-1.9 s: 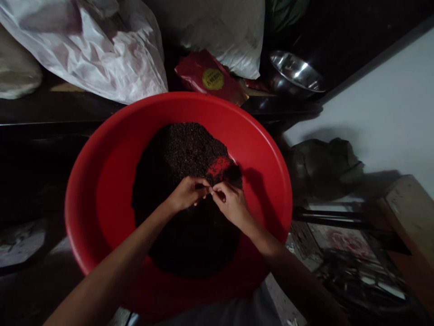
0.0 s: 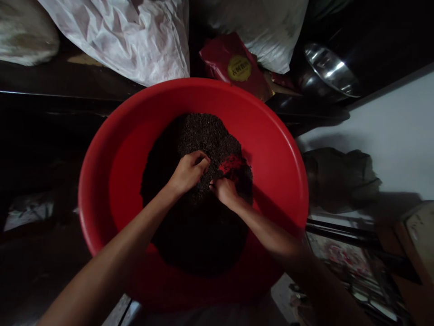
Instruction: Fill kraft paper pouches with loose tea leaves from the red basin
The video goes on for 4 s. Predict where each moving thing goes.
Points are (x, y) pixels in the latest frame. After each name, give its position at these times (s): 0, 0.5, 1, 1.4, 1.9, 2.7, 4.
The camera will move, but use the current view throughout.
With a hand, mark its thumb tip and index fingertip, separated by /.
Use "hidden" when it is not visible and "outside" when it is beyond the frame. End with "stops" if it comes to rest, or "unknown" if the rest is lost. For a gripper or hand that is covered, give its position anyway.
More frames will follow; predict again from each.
left hand: (209, 159)/(209, 166) (206, 160)/(206, 167) (218, 167)/(211, 177) (217, 163)/(210, 174) (205, 152)/(203, 160) (205, 154)/(205, 160) (219, 170)/(213, 178)
right hand: (212, 185)/(212, 186) (217, 174)/(217, 181) (225, 171)/(222, 174) (225, 172)/(222, 176) (238, 165)/(237, 164) (213, 183)/(211, 186) (218, 170)/(216, 174)

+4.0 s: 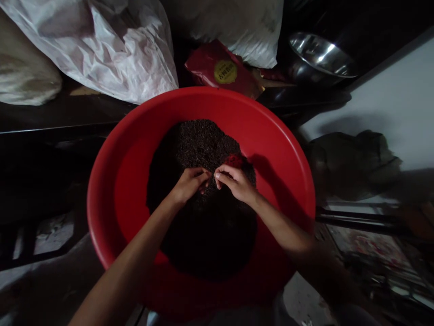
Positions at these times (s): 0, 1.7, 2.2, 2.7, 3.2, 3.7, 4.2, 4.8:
red kraft paper pouch with gold label: (222, 71) (222, 71) (222, 71) (222, 71) (222, 75) (268, 40) (178, 144) (195, 159)
left hand: (216, 174)/(212, 183) (209, 142)/(191, 140) (124, 167)/(121, 163) (113, 170)/(119, 166) (106, 170)/(116, 166) (109, 168)/(118, 164) unknown

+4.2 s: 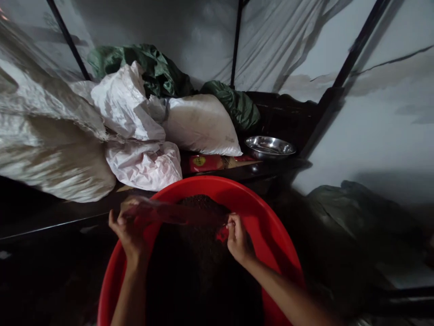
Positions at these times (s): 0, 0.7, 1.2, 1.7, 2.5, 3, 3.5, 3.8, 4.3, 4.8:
red kraft paper pouch with gold label: (180, 215) (192, 226) (171, 219) (170, 204) (205, 226) (202, 221) stops
right hand: (229, 222)/(227, 224) (209, 242)/(202, 221) unknown

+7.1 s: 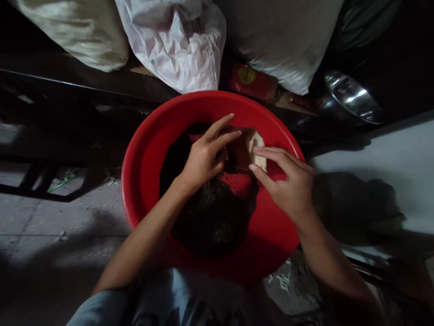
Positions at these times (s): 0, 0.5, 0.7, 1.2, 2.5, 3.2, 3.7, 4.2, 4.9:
red kraft paper pouch with gold label: (237, 151) (237, 156) (237, 153) (234, 156) (240, 160) (241, 154) stops
left hand: (224, 147)/(243, 133) (234, 151)/(243, 138) (231, 151)/(242, 139) (223, 152)/(239, 138) (233, 156)/(254, 135) (219, 151)/(245, 127) (219, 155)/(250, 127) (227, 152)/(249, 125) (217, 151)/(243, 123)
right hand: (255, 164)/(251, 155) (218, 208)/(221, 194) (201, 228)/(205, 203) (209, 224)/(205, 210) (228, 185)/(228, 179) (194, 220)/(190, 207) (232, 152)/(227, 142) (236, 183)/(233, 180) (195, 225)/(192, 204)

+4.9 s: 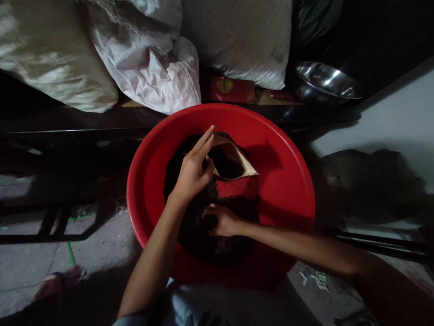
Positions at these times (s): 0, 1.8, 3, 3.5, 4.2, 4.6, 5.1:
red kraft paper pouch with gold label: (227, 159) (229, 170) (226, 166) (230, 166) (221, 170) (231, 168) (227, 170)
left hand: (207, 161)/(222, 132) (219, 164)/(223, 138) (215, 158)/(222, 141) (216, 158)/(224, 144) (222, 161)/(226, 147) (223, 162)/(223, 142) (215, 161)/(222, 144)
right hand: (208, 236)/(201, 217) (206, 222)/(203, 207) (232, 182)/(234, 181) (190, 204)/(189, 188) (225, 185)/(217, 172) (262, 170)/(248, 165) (225, 209)/(231, 208)

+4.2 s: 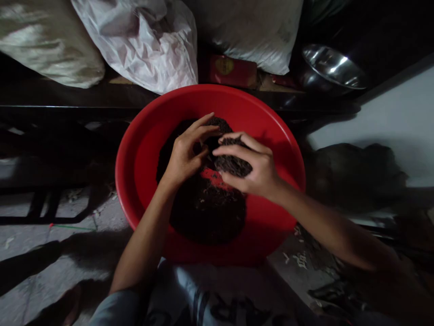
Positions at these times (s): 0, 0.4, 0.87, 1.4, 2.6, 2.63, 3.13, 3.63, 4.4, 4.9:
red kraft paper pouch with gold label: (216, 154) (226, 152) (222, 154) (222, 158) (225, 143) (224, 143) (220, 147) (222, 147) (217, 144) (221, 148)
left hand: (216, 144)/(221, 129) (217, 145)/(219, 123) (210, 144)/(218, 126) (203, 154)/(223, 134) (201, 140)/(213, 122) (202, 140)/(213, 122) (201, 142)/(214, 126) (203, 139)/(214, 131) stops
right hand: (219, 168)/(211, 155) (258, 156)/(244, 150) (219, 195)/(224, 195) (209, 185)/(204, 191) (251, 142)/(240, 133) (261, 142)/(250, 137) unknown

